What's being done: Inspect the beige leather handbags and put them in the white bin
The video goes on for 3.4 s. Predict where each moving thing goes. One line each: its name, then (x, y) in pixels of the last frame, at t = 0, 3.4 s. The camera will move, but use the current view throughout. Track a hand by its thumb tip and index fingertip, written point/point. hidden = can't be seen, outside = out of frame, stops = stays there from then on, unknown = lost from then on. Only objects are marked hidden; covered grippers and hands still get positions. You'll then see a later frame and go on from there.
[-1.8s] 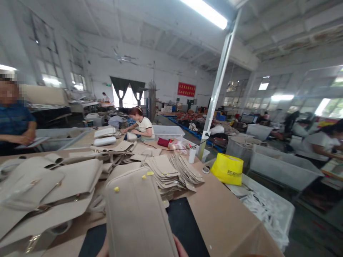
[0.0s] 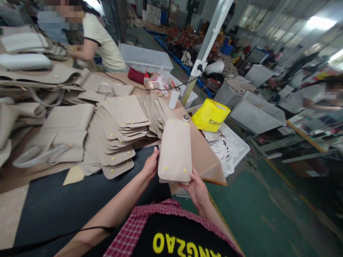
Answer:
beige leather handbag: (175, 151) (322, 150)
left hand: (157, 147)/(166, 151) (324, 153)/(314, 152)
right hand: (190, 172)/(189, 163) outside/(335, 156)

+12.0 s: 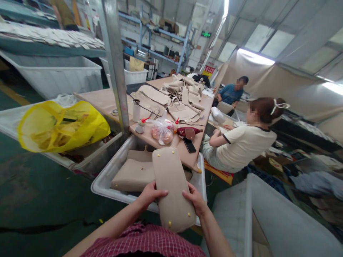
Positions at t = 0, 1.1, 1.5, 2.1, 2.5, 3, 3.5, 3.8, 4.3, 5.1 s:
beige leather handbag: (173, 188) (174, 200) (173, 202) (155, 193) (156, 189) (157, 187) (161, 190) (165, 190) (183, 195) (181, 192)
left hand: (168, 192)/(166, 183) (168, 211)/(166, 202) (166, 213)/(164, 205) (149, 193)/(148, 189) (148, 188)/(148, 185) (149, 186)/(149, 184) (158, 191)/(155, 189) (162, 191)/(159, 191) (181, 201)/(180, 196) (175, 189)/(172, 190)
right hand: (183, 192)/(180, 182) (188, 211)/(183, 193) (186, 211)/(183, 193) (183, 179)/(169, 183) (187, 185)/(173, 187) (185, 190)/(175, 189) (179, 197)/(177, 189) (182, 199)/(179, 193) (191, 210)/(188, 206) (191, 192)/(188, 197)

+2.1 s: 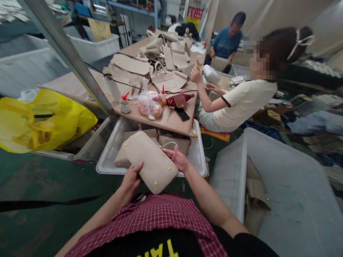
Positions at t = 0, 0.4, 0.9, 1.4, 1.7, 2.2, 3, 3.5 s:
beige leather handbag: (150, 161) (150, 158) (151, 156) (155, 158) (159, 157) (176, 157) (170, 154) (122, 148)
left hand: (144, 163)/(143, 159) (143, 159)/(142, 156) (143, 157)/(143, 156) (150, 159)/(149, 158) (154, 158)/(154, 159) (170, 161)/(172, 158) (161, 153)/(164, 155) (128, 168)/(127, 166)
right hand: (174, 144)/(161, 151) (178, 148)/(166, 153) (177, 153)/(169, 154) (172, 159)/(173, 154) (175, 160)/(174, 157) (184, 167)/(184, 165) (177, 152)/(178, 157) (137, 154)/(138, 153)

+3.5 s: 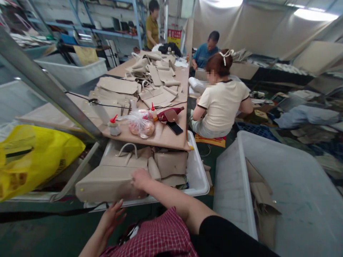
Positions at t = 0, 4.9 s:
beige leather handbag: (113, 180) (122, 165)
beige leather handbag: (170, 163) (142, 191)
left hand: (122, 202)/(120, 200) (110, 203)/(102, 204)
right hand: (131, 184)/(132, 181) (179, 162)/(171, 170)

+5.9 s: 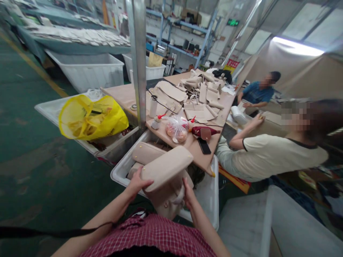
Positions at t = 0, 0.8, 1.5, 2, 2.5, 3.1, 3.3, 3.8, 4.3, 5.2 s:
beige leather handbag: (167, 175) (177, 181) (177, 181) (175, 180) (172, 184) (166, 180) (164, 181) (160, 179) (159, 173) (162, 171)
left hand: (153, 180)/(144, 167) (164, 194)/(163, 182) (156, 197)/(163, 183) (161, 187)/(159, 186) (162, 201)/(157, 188) (149, 204)/(144, 188) (146, 204)/(141, 188) (144, 201)/(140, 187) (150, 202)/(140, 175) unknown

